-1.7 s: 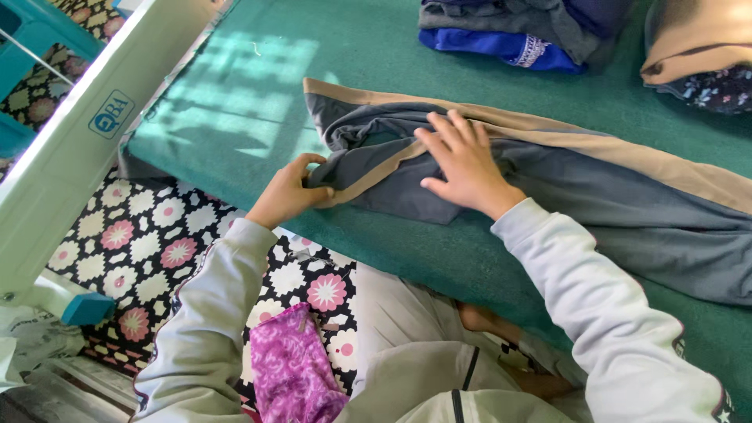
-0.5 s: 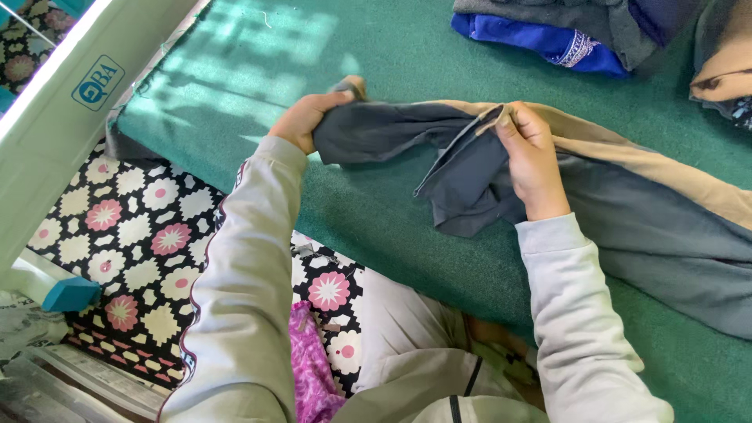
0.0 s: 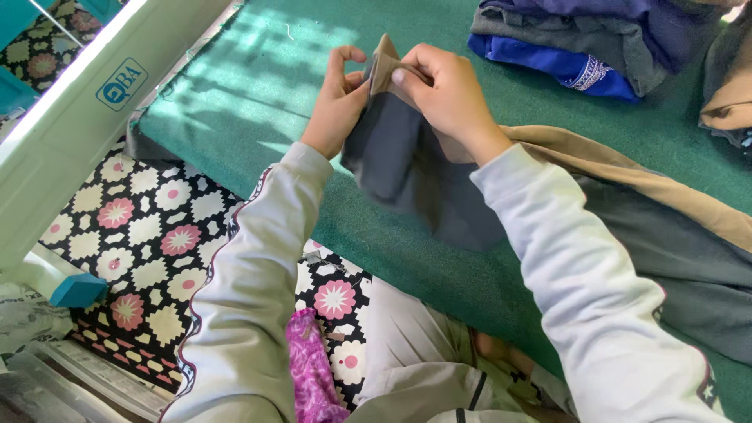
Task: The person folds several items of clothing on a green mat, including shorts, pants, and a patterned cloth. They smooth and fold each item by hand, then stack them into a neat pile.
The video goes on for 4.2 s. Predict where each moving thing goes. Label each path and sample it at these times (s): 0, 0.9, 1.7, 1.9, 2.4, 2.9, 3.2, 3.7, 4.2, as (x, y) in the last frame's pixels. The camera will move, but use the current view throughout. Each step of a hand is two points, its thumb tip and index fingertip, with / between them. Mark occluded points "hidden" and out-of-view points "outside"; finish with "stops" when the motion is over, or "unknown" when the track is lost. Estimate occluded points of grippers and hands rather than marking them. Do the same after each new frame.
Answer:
grey pants with tan stripe: (611, 211) (606, 218) (558, 194) (560, 202) (544, 198) (534, 179) (543, 164) (537, 179) (557, 194)
left hand: (375, 81)/(365, 66) (377, 92)/(387, 90) (303, 76)/(295, 70) (307, 76)/(299, 69) (312, 65)/(305, 51) (542, 134)/(573, 97) (644, 225)/(667, 191) (621, 234)/(637, 193) (369, 122)/(349, 84)
right hand: (400, 72)/(407, 76) (398, 86)/(392, 84) (555, 147)/(567, 148) (598, 157)/(607, 152) (742, 233)/outside outside outside outside (680, 219)/(727, 201)

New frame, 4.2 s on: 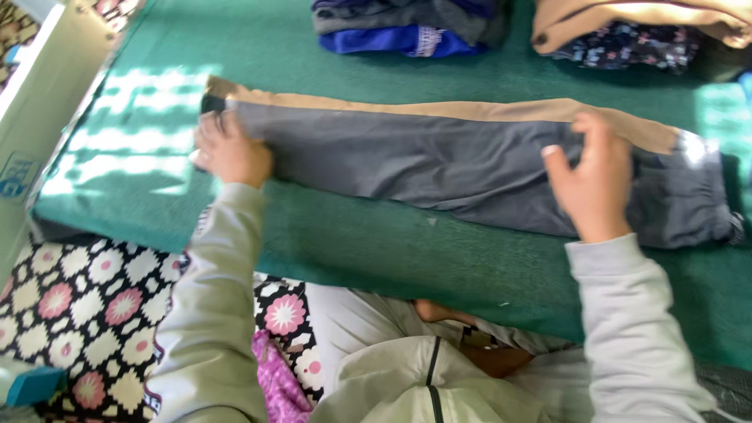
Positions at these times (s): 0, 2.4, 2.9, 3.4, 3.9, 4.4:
grey pants with tan stripe: (458, 159) (478, 152) (467, 146) (479, 146) (513, 150) (540, 154)
left hand: (261, 141)/(228, 111) outside (226, 68)/(229, 58) (300, 65)/(312, 62) (428, 82)/(436, 71) (485, 81)/(489, 57)
right hand: (552, 151)/(581, 123) outside (354, 114)/(361, 78) (374, 108)/(360, 100) (450, 97)/(460, 84) (481, 99)/(476, 76)

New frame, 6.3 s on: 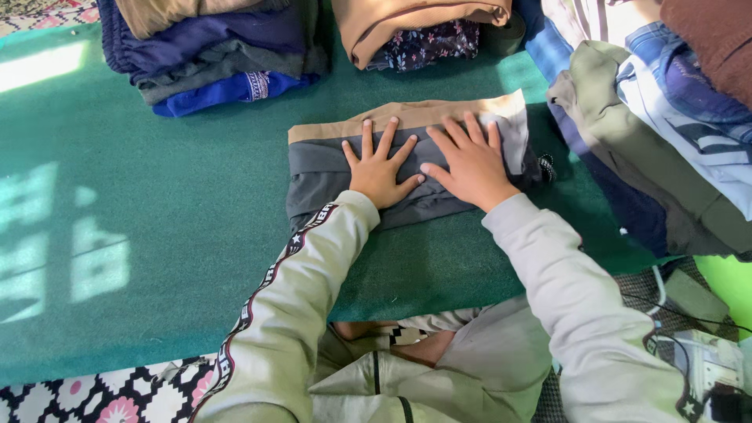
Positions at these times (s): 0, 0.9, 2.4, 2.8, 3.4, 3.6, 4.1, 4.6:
grey pants with tan stripe: (411, 162) (443, 165) (464, 142) (440, 169) (362, 182) (358, 172) stops
left hand: (420, 182)/(412, 140) (387, 144)/(389, 133) (414, 137)/(392, 133) (388, 162)/(399, 159) (306, 148)/(287, 142) (331, 123)/(306, 91) (334, 97)/(327, 82) (354, 155)/(329, 116)
right hand: (432, 168)/(439, 130) (363, 229)/(405, 147) (504, 154)/(533, 135) (482, 174)/(469, 167) (388, 210)/(388, 182) (357, 241)/(351, 204) (355, 229)/(357, 200) (383, 190)/(393, 156)

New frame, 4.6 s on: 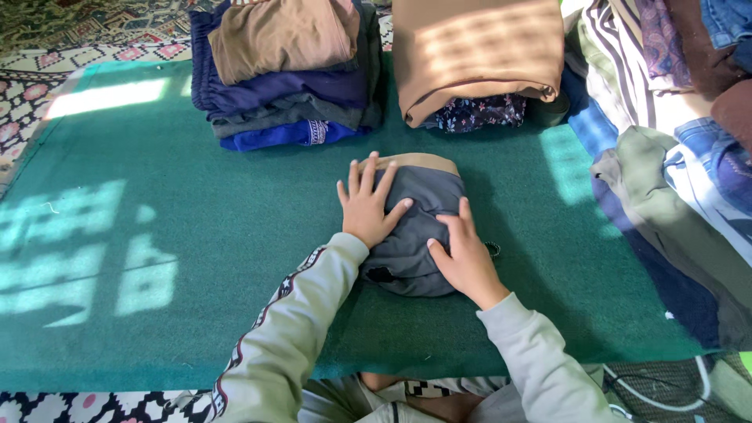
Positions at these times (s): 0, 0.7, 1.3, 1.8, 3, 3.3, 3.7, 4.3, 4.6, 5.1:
grey pants with tan stripe: (414, 223) (437, 185) outside (528, 88) stops
pink patterned cloth: hidden hidden hidden hidden outside outside outside outside (261, 403) (336, 358)
small white label scrap: hidden hidden hidden hidden hidden hidden outside (210, 304) hidden hidden
left hand: (406, 207)/(389, 169) (379, 225)/(377, 171) (431, 33)/outside (356, 185)/(315, 144) outside outside outside outside outside/(43, 404) (288, 285)/(178, 287)
right hand: (431, 244)/(444, 213) (474, 216)/(480, 170) (504, 14)/outside (367, 129)/(388, 72) outside outside outside outside/(190, 384) outside/(194, 387) (312, 320)/(279, 228)

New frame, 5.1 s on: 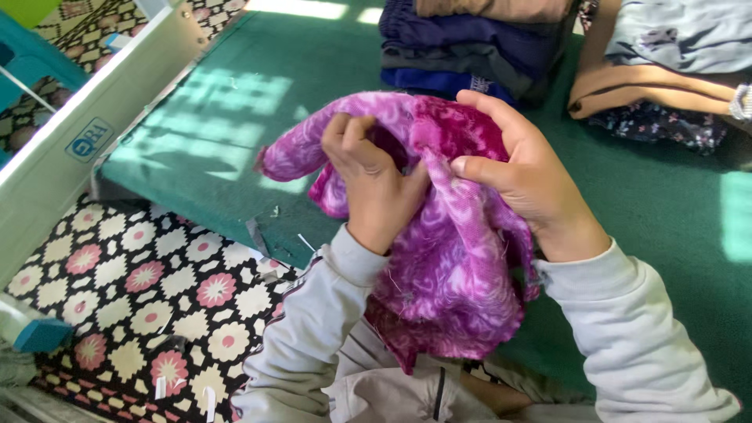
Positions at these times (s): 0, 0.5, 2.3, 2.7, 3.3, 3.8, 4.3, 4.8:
pink patterned cloth: (435, 229) (466, 231) (548, 92) (535, 191) (520, 223) (512, 213) stops
left hand: (424, 155)/(368, 106) (488, 139)/(515, 75) outside outside (386, 94)/(389, 62) (481, 169)/(486, 152) (531, 154)/(525, 120) (506, 207)/(507, 171)
right hand: (455, 167)/(451, 96) (509, 213)/(541, 105) outside outside (711, 201)/(751, 172) (583, 195)/(598, 195) (566, 161)/(593, 137) (541, 228)/(559, 196)

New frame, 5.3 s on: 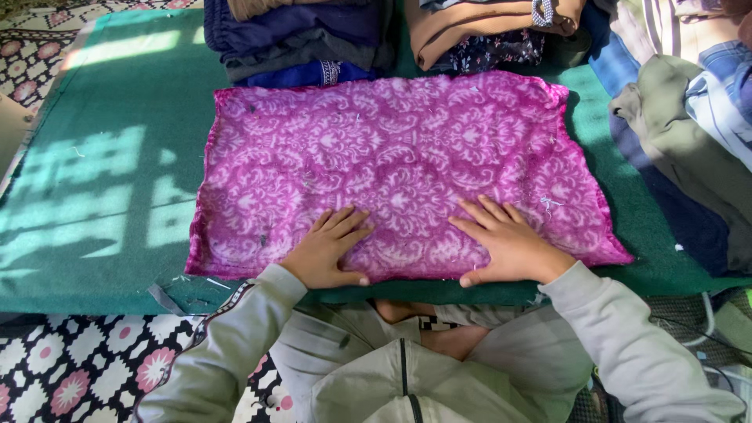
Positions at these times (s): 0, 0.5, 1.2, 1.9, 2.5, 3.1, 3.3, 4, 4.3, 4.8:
pink patterned cloth: (402, 179) (398, 168) (393, 162) (402, 128) stops
small white label scrap: (347, 194) (347, 194) (347, 194) (347, 194) (356, 179) (346, 203) (334, 208) (328, 212) (325, 214) (319, 219)
left hand: (366, 285)/(372, 226) (344, 246)/(347, 237) (283, 237)/(287, 218) (274, 89)/(266, 87) (347, 140)/(338, 117) (337, 197)/(333, 195) (327, 204)/(324, 201) (354, 157)/(352, 154) (348, 191)/(339, 191) (361, 247)/(359, 212)
right hand: (462, 288)/(447, 218) (473, 243)/(476, 232) (553, 229)/(543, 207) (546, 93)/(560, 92) (492, 113)/(506, 94) (366, 158)/(365, 154) (371, 157)/(370, 155) (366, 156)/(366, 147) (368, 175)/(372, 174) (372, 237)/(368, 212)

